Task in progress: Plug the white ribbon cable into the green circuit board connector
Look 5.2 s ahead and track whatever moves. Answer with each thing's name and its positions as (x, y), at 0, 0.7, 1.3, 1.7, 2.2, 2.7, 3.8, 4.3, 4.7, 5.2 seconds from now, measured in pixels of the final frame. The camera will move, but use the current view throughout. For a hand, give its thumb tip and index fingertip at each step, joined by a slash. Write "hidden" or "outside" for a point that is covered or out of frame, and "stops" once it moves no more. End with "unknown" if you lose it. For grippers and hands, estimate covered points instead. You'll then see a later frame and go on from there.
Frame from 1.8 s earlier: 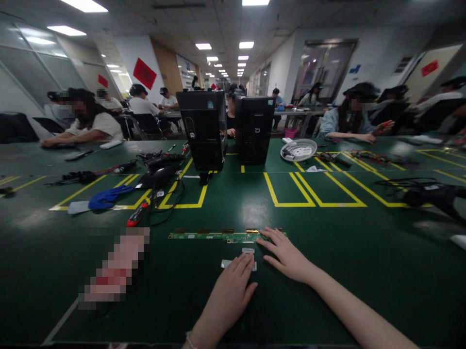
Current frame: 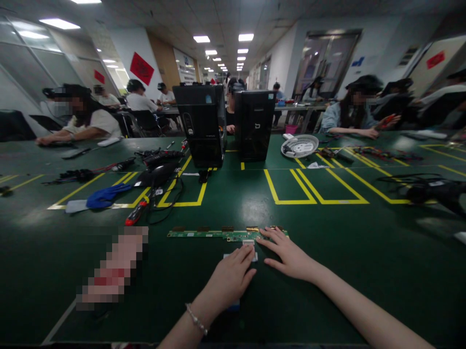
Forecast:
white ribbon cable: (233, 258) (237, 263) (237, 264) (234, 269) (234, 269) (234, 270) (365, 240) (372, 235) (377, 232) (384, 227)
long green circuit board: (227, 234) (228, 235) (228, 235) (228, 235) (228, 235) (229, 237) (377, 232) (388, 227) (395, 224) (404, 220)
left hand: (255, 271)/(257, 251) (254, 272)/(259, 254) (259, 271)/(261, 250) (225, 253)/(229, 239) (197, 270)/(201, 256) stops
right hand: (265, 262)/(256, 240) (266, 263)/(256, 240) (266, 262)/(257, 240) (266, 261)/(256, 239) (263, 259)/(252, 242) (259, 270)/(248, 249) (399, 263)/(394, 251) unknown

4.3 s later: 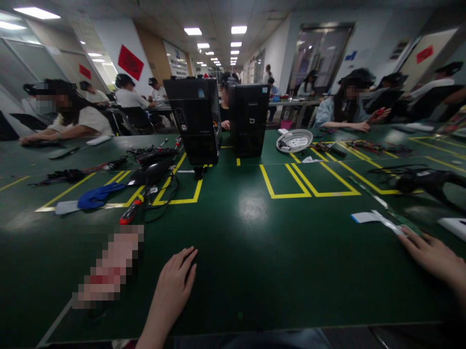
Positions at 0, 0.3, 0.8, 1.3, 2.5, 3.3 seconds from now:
white ribbon cable: (363, 225) (368, 221) (374, 217) (384, 231) (258, 270) (240, 269)
long green circuit board: (376, 213) (382, 210) (391, 206) (405, 218) stops

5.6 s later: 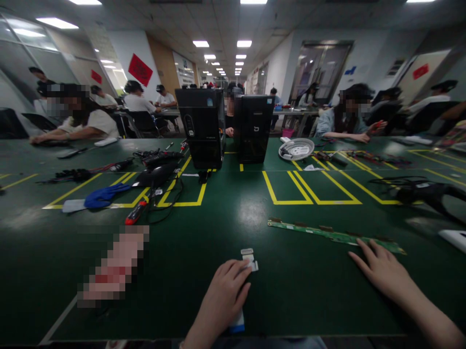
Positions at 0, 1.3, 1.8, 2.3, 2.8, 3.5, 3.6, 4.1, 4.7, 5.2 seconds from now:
white ribbon cable: (244, 271) (246, 271) (247, 270) (248, 267) (244, 267) (241, 264) (241, 264) (241, 264) (241, 265) (241, 282)
long green circuit board: (331, 235) (244, 229) (235, 233) stops
left hand: (246, 284)/(254, 268) (247, 285)/(256, 269) (248, 282)/(257, 268) (254, 277)/(261, 264) (263, 276)/(265, 260) (259, 274)/(261, 257) (258, 272)/(261, 256) (259, 270)/(261, 256) (258, 271)/(261, 255) (255, 271)/(262, 256)
right hand: (351, 250)/(358, 241) (272, 242)/(263, 231) (263, 251)/(255, 236) (265, 254)/(255, 241) (267, 250)/(257, 238) stops

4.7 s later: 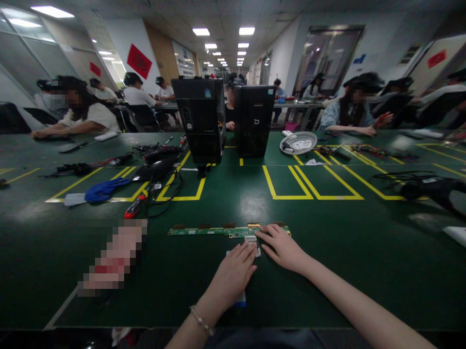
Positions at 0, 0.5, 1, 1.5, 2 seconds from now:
white ribbon cable: (239, 259) (238, 275) (236, 272) (236, 272) (236, 264)
left hand: (255, 265)/(259, 250) (251, 264)/(259, 250) (248, 261)/(259, 251) (250, 255)/(262, 247) (204, 261)/(211, 251)

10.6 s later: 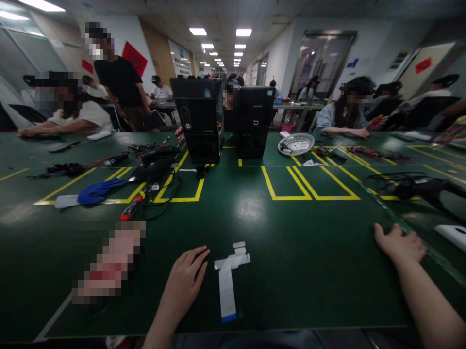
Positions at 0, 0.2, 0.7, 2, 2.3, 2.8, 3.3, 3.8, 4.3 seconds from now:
white ribbon cable: (226, 274) (226, 274) (226, 274) (226, 274) (226, 274) (226, 274) (226, 274) (226, 274) (234, 266)
long green circuit board: (405, 226) (406, 228) (378, 228) hidden (331, 223) (236, 222) (221, 226) (221, 226) (226, 231)
left hand: (204, 262)/(210, 250) (205, 263)/(211, 250) (204, 263)/(210, 250) (204, 263)/(210, 250) (204, 262)/(211, 250) (205, 262)/(211, 251) (204, 262)/(211, 251) (204, 263)/(211, 251) (235, 275)/(245, 261)
right hand: (379, 222)/(397, 229) (378, 224)/(394, 230) (377, 240)/(385, 232) unknown

